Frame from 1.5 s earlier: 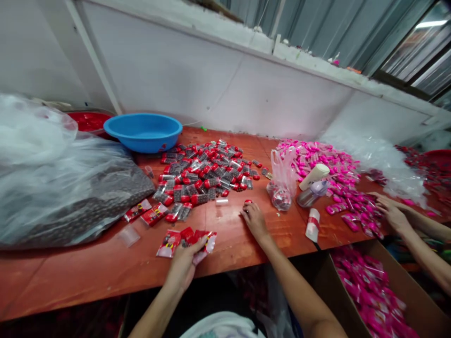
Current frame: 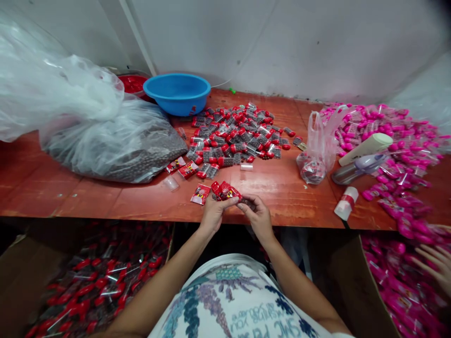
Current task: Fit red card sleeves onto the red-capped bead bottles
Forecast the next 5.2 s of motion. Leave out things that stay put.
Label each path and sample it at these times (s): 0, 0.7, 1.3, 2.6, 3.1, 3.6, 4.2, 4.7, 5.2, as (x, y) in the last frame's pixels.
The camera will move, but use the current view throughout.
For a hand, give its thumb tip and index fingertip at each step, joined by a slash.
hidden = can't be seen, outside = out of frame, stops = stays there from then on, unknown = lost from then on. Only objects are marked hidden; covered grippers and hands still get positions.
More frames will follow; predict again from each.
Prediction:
bunch of red card sleeves: (221, 191) (224, 193) (216, 195) (225, 187) (228, 189) (226, 193) (207, 187) (200, 184) (202, 186)
red-capped bead bottle: (246, 201) (243, 201) (238, 201) (247, 200) (242, 196) (244, 201) (269, 191) stops
left hand: (239, 199)/(232, 192) (240, 204)/(232, 189) (232, 195)/(228, 192) (244, 197)/(236, 191) (242, 198)/(237, 191) (241, 199)/(236, 191) (218, 187)/(213, 181) (203, 181)/(200, 178) (209, 182)/(205, 180)
right hand: (241, 204)/(242, 197) (244, 202)/(243, 196) (243, 207)/(239, 196) (242, 207)/(249, 199) (241, 204)/(247, 198) (245, 204)/(244, 193) (221, 193)/(217, 183) (228, 171)/(225, 168) (215, 175)/(224, 166)

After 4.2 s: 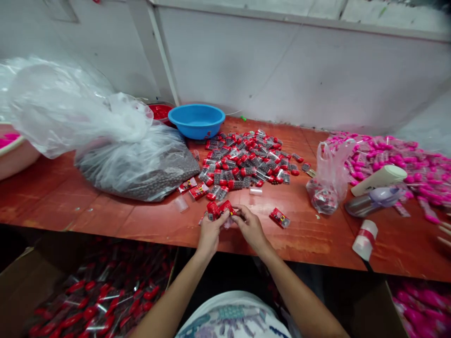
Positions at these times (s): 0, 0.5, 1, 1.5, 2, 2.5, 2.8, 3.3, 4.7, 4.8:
bunch of red card sleeves: (219, 210) (212, 207) (214, 209) (212, 214) (215, 211) (218, 208) (220, 210) (227, 210) (237, 212) (237, 214)
red-capped bead bottle: hidden hidden hidden (239, 213) (236, 220) (240, 219) (244, 224) (250, 226) (258, 227) (257, 229)
left hand: (230, 212)/(225, 205) (215, 205)/(212, 201) (221, 206)/(217, 203) (217, 207)/(214, 205) (227, 209)/(222, 207) (236, 214)/(230, 208) (238, 216)/(231, 211) (245, 218)/(237, 213) (255, 223)/(246, 220) (256, 224)/(248, 216)
right hand: (232, 218)/(229, 207) (239, 194)/(235, 190) (225, 198)/(234, 188) (239, 218)/(236, 209) (238, 224)/(234, 215) (242, 229)/(242, 215) (244, 230)/(243, 216) (248, 231)/(247, 218) (256, 231)/(255, 222) (255, 231)/(254, 223)

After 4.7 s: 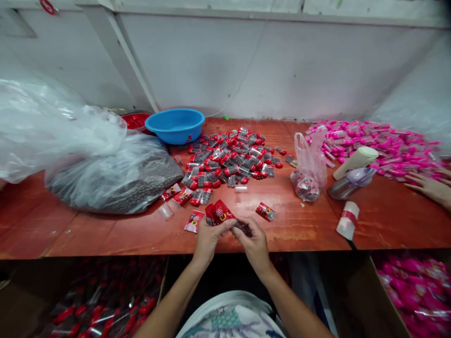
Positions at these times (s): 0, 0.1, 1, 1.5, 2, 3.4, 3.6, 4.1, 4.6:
bunch of red card sleeves: (215, 213) (216, 215) (210, 218) (212, 219) (212, 220) (238, 250) (210, 219) (208, 223) (204, 215)
red-capped bead bottle: (239, 225) (238, 227) (233, 230) (234, 230) (235, 232) (241, 221) (239, 225) (237, 230) (226, 228)
left hand: (234, 221)/(226, 220) (234, 222)/(228, 215) (230, 222)/(223, 225) (232, 226)/(225, 227) (235, 225)/(229, 217) (237, 239)/(239, 238) (224, 220)/(224, 222) (229, 230)/(223, 228) (221, 222)/(211, 223)
right hand: (236, 229)/(236, 221) (235, 229)/(235, 221) (234, 233)/(238, 222) (237, 231)/(239, 222) (239, 230)/(240, 223) (245, 226)/(246, 215) (245, 227)/(243, 217) (231, 237)/(239, 229) (233, 238)/(234, 222)

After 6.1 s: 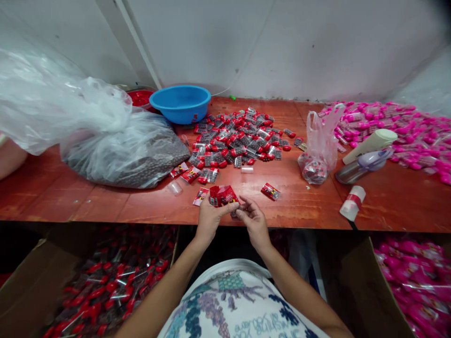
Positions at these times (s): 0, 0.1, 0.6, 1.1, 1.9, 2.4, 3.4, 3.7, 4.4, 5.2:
bunch of red card sleeves: (218, 196) (216, 197) (220, 199) (223, 205) (228, 228) (219, 206) (223, 204) (220, 205) (224, 208) (198, 199)
red-capped bead bottle: (235, 207) (235, 208) (238, 209) (238, 203) (242, 214) (235, 206) (237, 205) (236, 204) (238, 205) (276, 204)
left hand: (237, 205)/(226, 194) (236, 204)/(225, 190) (239, 205)/(229, 203) (242, 208)/(237, 206) (241, 222)/(239, 213) (235, 206)/(231, 211) (236, 207)/(233, 213) (236, 210)/(231, 215) (238, 212)/(238, 215) (211, 201)/(208, 196)
right hand: (238, 211)/(240, 198) (238, 212)/(239, 197) (240, 214)/(239, 206) (242, 212)/(244, 208) (243, 218)/(246, 213) (239, 217)/(239, 209) (243, 212)/(242, 205) (238, 215)/(240, 203) (238, 217)/(242, 209) (216, 203)/(211, 198)

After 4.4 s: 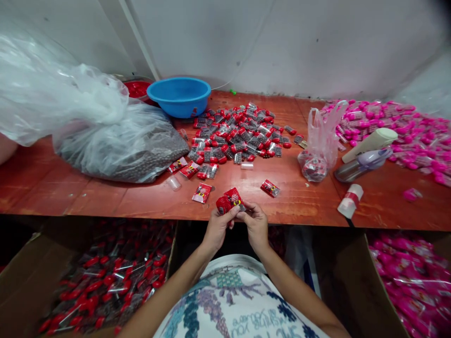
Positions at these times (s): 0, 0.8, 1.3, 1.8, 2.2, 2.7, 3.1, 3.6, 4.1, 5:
bunch of red card sleeves: (224, 203) (197, 194) (187, 190) (193, 192) (201, 194) (204, 192) (204, 192) (206, 194) (205, 190) (213, 188)
red-capped bead bottle: (237, 201) (276, 201) stops
red-capped bead bottle: (211, 171) (211, 171) (211, 175) (234, 191) (230, 196) (234, 197) (234, 199) stops
left hand: (238, 208)/(237, 211) (211, 196)/(208, 191) (193, 189)/(193, 190) (201, 187)/(201, 190) (210, 189)/(210, 191) (216, 190)/(215, 191) (216, 193)/(214, 191) (218, 195)/(216, 192) (223, 198)/(217, 190) (232, 205)/(225, 187)
right hand: (237, 212)/(242, 204) (215, 198)/(211, 193) (214, 179)/(207, 174) (231, 198)/(229, 191) (229, 205)/(231, 188) (234, 206)/(236, 190) (234, 207)/(236, 191) (233, 209)/(236, 191) (233, 209)/(234, 195) (234, 209)/(235, 200)

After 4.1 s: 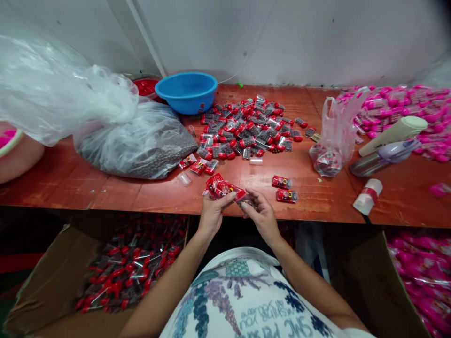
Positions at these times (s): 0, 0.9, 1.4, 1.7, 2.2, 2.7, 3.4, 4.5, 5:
bunch of red card sleeves: (216, 186) (224, 183) (226, 184) (231, 190) (229, 192) (202, 191) (207, 193) (212, 190) (208, 187)
red-capped bead bottle: (244, 197) (246, 197) (248, 201) (246, 197) (271, 192) stops
red-capped bead bottle: (211, 166) (211, 166) (211, 166) (211, 166) (211, 166) (211, 166) (230, 188) (235, 194) (233, 199)
left hand: (234, 193)/(228, 186) (244, 200)/(236, 183) (244, 198)/(237, 189) (249, 202)/(243, 195) (232, 190)/(232, 191) (205, 188)/(205, 187) (203, 183)/(204, 186) (215, 184)/(216, 185) (228, 192)/(223, 186)
right hand: (244, 205)/(244, 190) (246, 205)/(246, 196) (246, 207)/(248, 186) (247, 207)/(247, 191) (265, 197)/(267, 186) (218, 181)/(208, 176) (231, 189)/(226, 185) (238, 193)/(234, 190) (235, 199)/(230, 193)

